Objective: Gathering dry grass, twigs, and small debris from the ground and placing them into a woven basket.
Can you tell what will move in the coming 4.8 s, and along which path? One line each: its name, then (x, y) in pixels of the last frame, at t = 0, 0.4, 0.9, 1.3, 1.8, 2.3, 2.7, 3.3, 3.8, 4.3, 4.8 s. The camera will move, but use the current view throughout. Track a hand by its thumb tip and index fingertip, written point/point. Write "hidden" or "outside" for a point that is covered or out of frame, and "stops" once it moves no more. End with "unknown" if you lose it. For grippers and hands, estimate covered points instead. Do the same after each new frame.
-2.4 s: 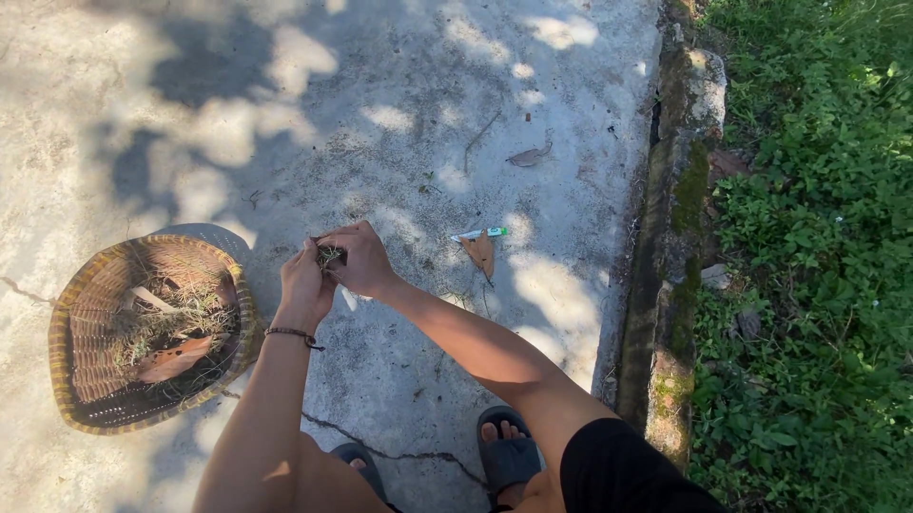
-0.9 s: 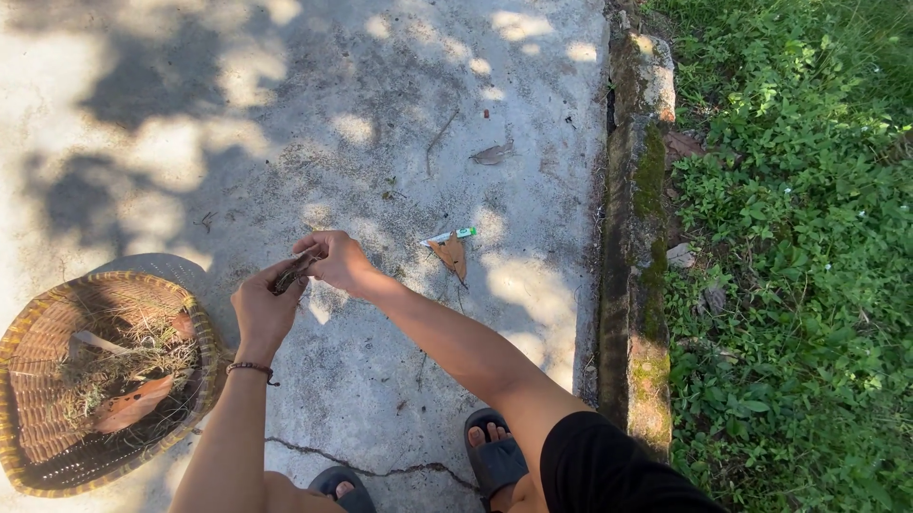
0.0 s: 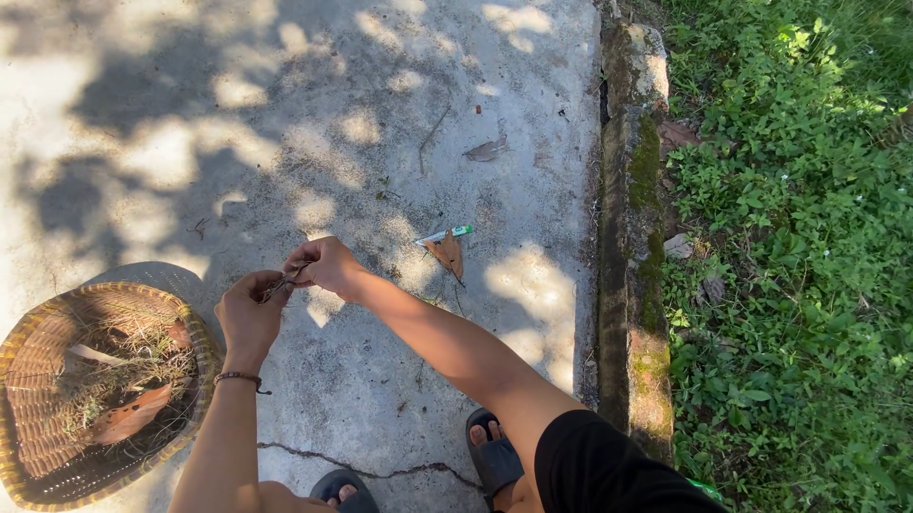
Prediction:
bunch of dry grass and leaf scraps: (284, 282) (282, 283) (277, 275) (264, 280) (263, 276) (265, 275) (273, 278) (277, 272) (277, 269) (283, 264) (280, 259)
left hand: (286, 289)/(277, 277) (289, 286)/(285, 287) (273, 274)/(277, 283) (259, 271)/(262, 282) (246, 264)/(252, 272) (254, 262)/(265, 274) (267, 269)/(263, 279) (274, 273)/(270, 279) (275, 268)/(269, 280) (278, 266)/(272, 288) (277, 268)/(273, 289)
right hand: (294, 278)/(288, 269) (291, 284)/(287, 271) (284, 278)/(279, 266) (273, 284)/(273, 274) (265, 278)/(269, 274) (270, 275)/(275, 269) (280, 280)/(282, 275) (281, 275)/(285, 270) (274, 269)/(288, 266) (279, 265)/(290, 263) (280, 262)/(284, 261)

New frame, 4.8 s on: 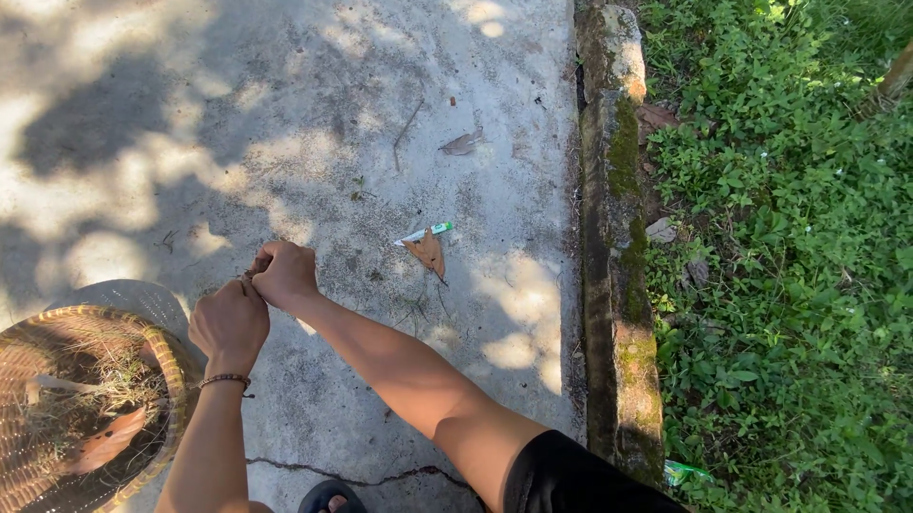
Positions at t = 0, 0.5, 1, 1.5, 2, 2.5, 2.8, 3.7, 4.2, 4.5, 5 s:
bunch of dry grass and leaf scraps: (253, 272) (233, 292) (210, 306) (221, 301) (244, 293) (255, 294) (256, 296) (250, 288) (269, 281) (269, 279) (286, 269)
left hand: (248, 282)/(247, 304) (206, 274)/(222, 298) (181, 309)/(214, 294) (189, 300)/(219, 299) (218, 289)/(254, 277) (249, 289)/(256, 288) (238, 291)/(251, 295) (221, 280)/(245, 282) (264, 286)/(262, 284) (274, 298)/(260, 283) (287, 297)/(265, 280)
right hand: (252, 276)/(257, 274) (241, 295)/(242, 289) (221, 320)/(218, 300) (237, 288)/(246, 261) (252, 276)/(240, 291) (262, 274)/(256, 277) (267, 283)/(272, 271) (244, 307)/(244, 290) (268, 282)/(270, 270) (272, 283)/(272, 271) (291, 266)/(291, 259)

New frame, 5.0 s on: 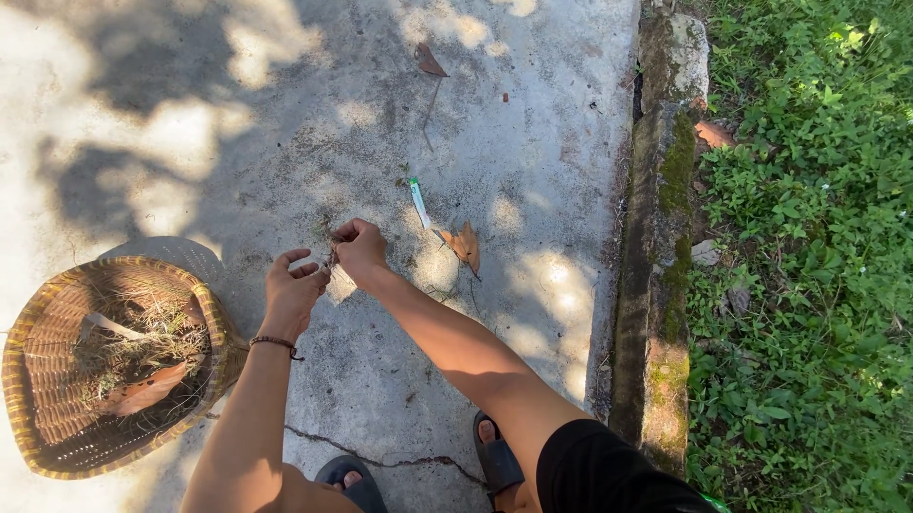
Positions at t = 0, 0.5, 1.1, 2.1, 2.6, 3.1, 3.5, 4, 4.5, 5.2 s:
bunch of dry grass and leaf scraps: (330, 245) (343, 231) (336, 232) (304, 260) (288, 263) (265, 274) (160, 334) (175, 337) stops
left hand: (327, 273)/(308, 253) (262, 266)/(257, 259) (180, 342)/(144, 353) (299, 262)/(290, 251) (273, 274)/(275, 261) (240, 285)/(252, 272) (176, 349)/(132, 342) (266, 301)/(249, 303) (301, 304)/(283, 308) (296, 312)/(278, 321)
right hand: (334, 243)/(335, 236) (349, 230)/(350, 227) (340, 236)/(343, 231) (310, 269)/(304, 259) (315, 263)/(308, 253) (320, 250)/(319, 242) (349, 242)/(352, 237) (450, 280)/(453, 257) (452, 283)/(461, 257) (458, 283)/(469, 261)

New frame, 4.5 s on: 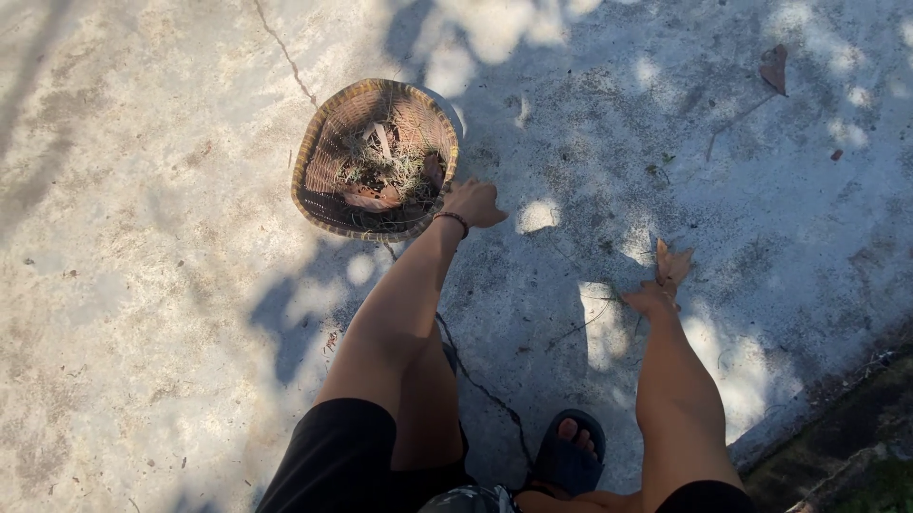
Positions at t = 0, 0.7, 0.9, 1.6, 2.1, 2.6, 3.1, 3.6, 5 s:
orange-brown dry leaf: (672, 265) (672, 266) (672, 267) (660, 264) (653, 209) (539, 161) (561, 168) (563, 175) (575, 196)
left hand: (506, 215)/(489, 208) (499, 218)/(480, 215) (499, 220)/(481, 218) (500, 225)/(480, 220) (503, 223)/(488, 217) (552, 179)/(543, 175) (550, 156)/(548, 158) (517, 127)/(539, 157) (550, 186)/(551, 183)
right hand: (619, 290)/(644, 275) (622, 294)/(647, 284) (623, 296)/(654, 292) (621, 297)/(651, 295) (626, 236)/(637, 241) (562, 186)/(570, 182) (561, 176)/(564, 168) (578, 177)/(572, 162) (565, 192)/(563, 184)

